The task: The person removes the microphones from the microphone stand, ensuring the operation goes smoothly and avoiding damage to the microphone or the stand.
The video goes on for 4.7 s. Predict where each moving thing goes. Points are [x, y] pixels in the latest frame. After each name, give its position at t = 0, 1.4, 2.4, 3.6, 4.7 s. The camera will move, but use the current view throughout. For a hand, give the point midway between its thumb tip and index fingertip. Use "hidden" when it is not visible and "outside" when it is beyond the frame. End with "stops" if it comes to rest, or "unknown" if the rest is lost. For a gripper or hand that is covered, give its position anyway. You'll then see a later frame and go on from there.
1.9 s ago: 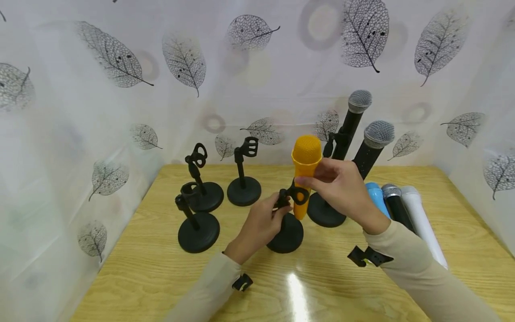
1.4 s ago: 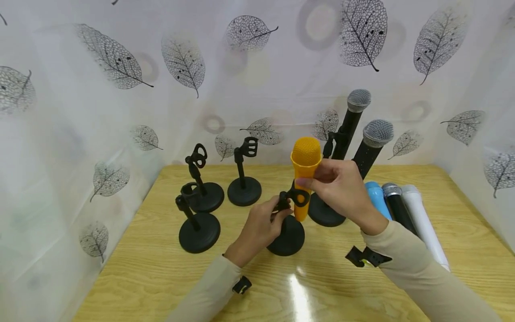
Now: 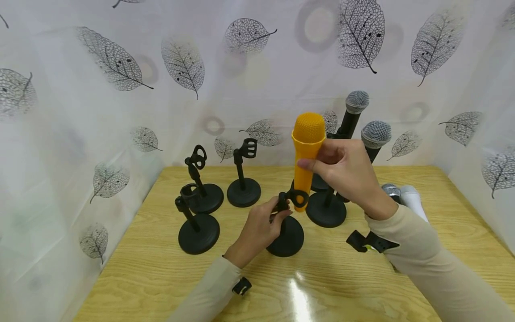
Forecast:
orange microphone: [306, 160] [338, 125] [394, 143] [405, 182] [371, 217]
black microphone stand with ring clip: [284, 219] [283, 218] [271, 212] [253, 209] [244, 209]
left hand: [290, 209] [290, 209] [276, 203] [256, 200] [247, 200]
right hand: [301, 157] [334, 119] [401, 130] [409, 162] [366, 189]

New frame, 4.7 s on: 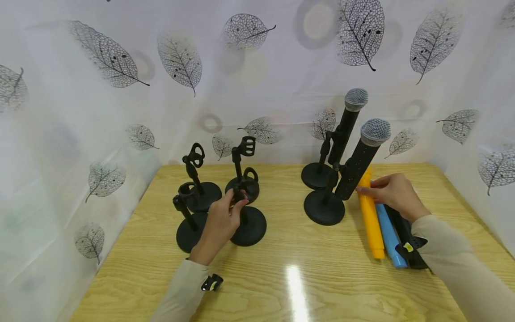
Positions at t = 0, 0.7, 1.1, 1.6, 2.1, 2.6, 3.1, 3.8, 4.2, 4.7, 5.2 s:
orange microphone: [369, 215] [366, 221] [365, 221] stops
left hand: [246, 199] [243, 198] [241, 197] [241, 198] [239, 197] [250, 218] [292, 213] [328, 181] [339, 178] [338, 180] [333, 185]
right hand: [365, 187] [359, 200] [360, 202] [358, 204] [359, 201] [364, 194] [368, 192] [371, 186] [370, 184] [370, 183] [365, 182]

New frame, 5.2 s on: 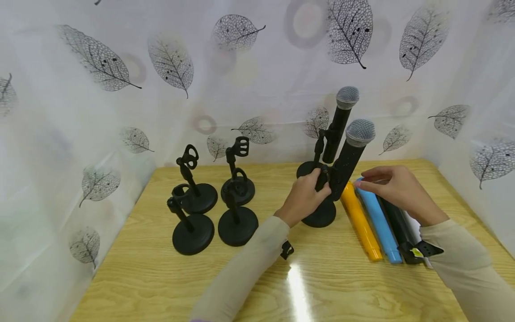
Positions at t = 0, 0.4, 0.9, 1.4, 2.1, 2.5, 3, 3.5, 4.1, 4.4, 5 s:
speckled black microphone with silver head: [348, 160] [343, 165] [336, 171] [328, 176] [318, 180] [314, 183] [313, 182] [316, 176] [319, 169] [321, 166] [323, 160]
black microphone stand with ring clip: [320, 192] [315, 196] [308, 201] [302, 207] [294, 212] [291, 215] stops
left hand: [327, 183] [320, 189] [313, 195] [307, 200] [300, 203] [296, 207] stops
right hand: [358, 180] [347, 177] [333, 172] [324, 177] [315, 184] [309, 188] [309, 188] [312, 183] [316, 177] [317, 174] [321, 167]

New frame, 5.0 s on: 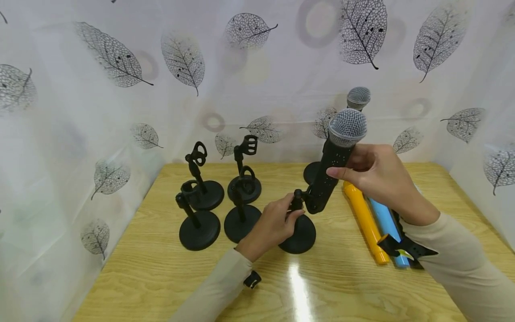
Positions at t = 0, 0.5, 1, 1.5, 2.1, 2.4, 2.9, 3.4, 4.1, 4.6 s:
speckled black microphone with silver head: [333, 160] [335, 156] [340, 152] [346, 149] [349, 147] [351, 147] [351, 146] [355, 144] [415, 121] [431, 130]
black microphone stand with ring clip: [298, 216] [298, 215] [298, 216] [298, 216] [297, 216] [298, 216] [297, 215] [298, 216] [296, 211] [295, 199]
left hand: [303, 210] [303, 209] [303, 210] [303, 210] [304, 209] [304, 209] [303, 209] [304, 210] [302, 203] [299, 190]
right hand: [331, 168] [333, 165] [337, 162] [342, 155] [344, 153] [346, 152] [346, 152] [350, 151] [404, 133] [426, 132]

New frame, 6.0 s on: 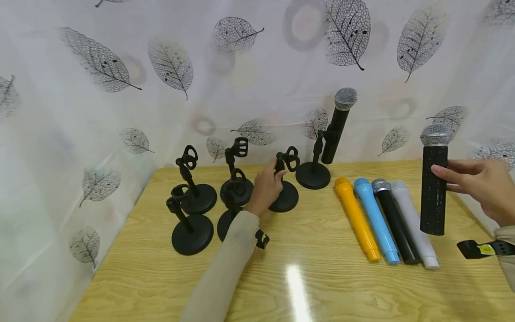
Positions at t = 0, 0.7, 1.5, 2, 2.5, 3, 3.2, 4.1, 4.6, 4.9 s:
speckled black microphone with silver head: [435, 180] [431, 206] [424, 218] [423, 218] [422, 219] [431, 205] stops
left hand: [285, 167] [281, 160] [277, 158] [276, 156] [274, 172] [302, 187] [309, 175] [321, 143] [321, 145] [323, 153]
right hand: [444, 164] [439, 194] [431, 205] [433, 204] [437, 202] [437, 191] [419, 188] [361, 200] stops

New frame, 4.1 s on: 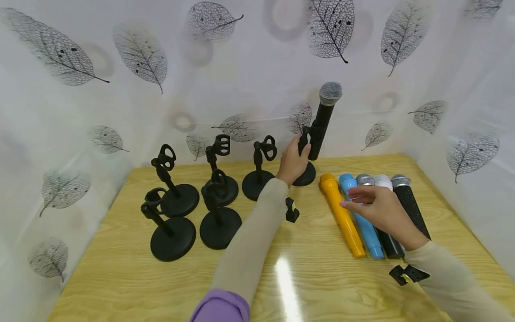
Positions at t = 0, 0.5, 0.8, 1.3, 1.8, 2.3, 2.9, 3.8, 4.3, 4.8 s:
plain black microphone with silver head: [321, 121] [321, 124] [322, 128] [323, 135] [323, 147] [321, 156] [312, 166] [294, 178] [285, 181] [286, 179]
black microphone stand with clip: [302, 156] [301, 159] [303, 163] [302, 170] [300, 181] [296, 190] [289, 200] [273, 213] [267, 216] [266, 216]
left hand: [305, 139] [306, 141] [308, 149] [307, 156] [304, 167] [301, 180] [293, 190] [276, 202] [269, 206] [268, 207]
right hand: [345, 197] [342, 197] [344, 195] [346, 186] [341, 175] [331, 163] [312, 165] [291, 182] [282, 188] [284, 187]

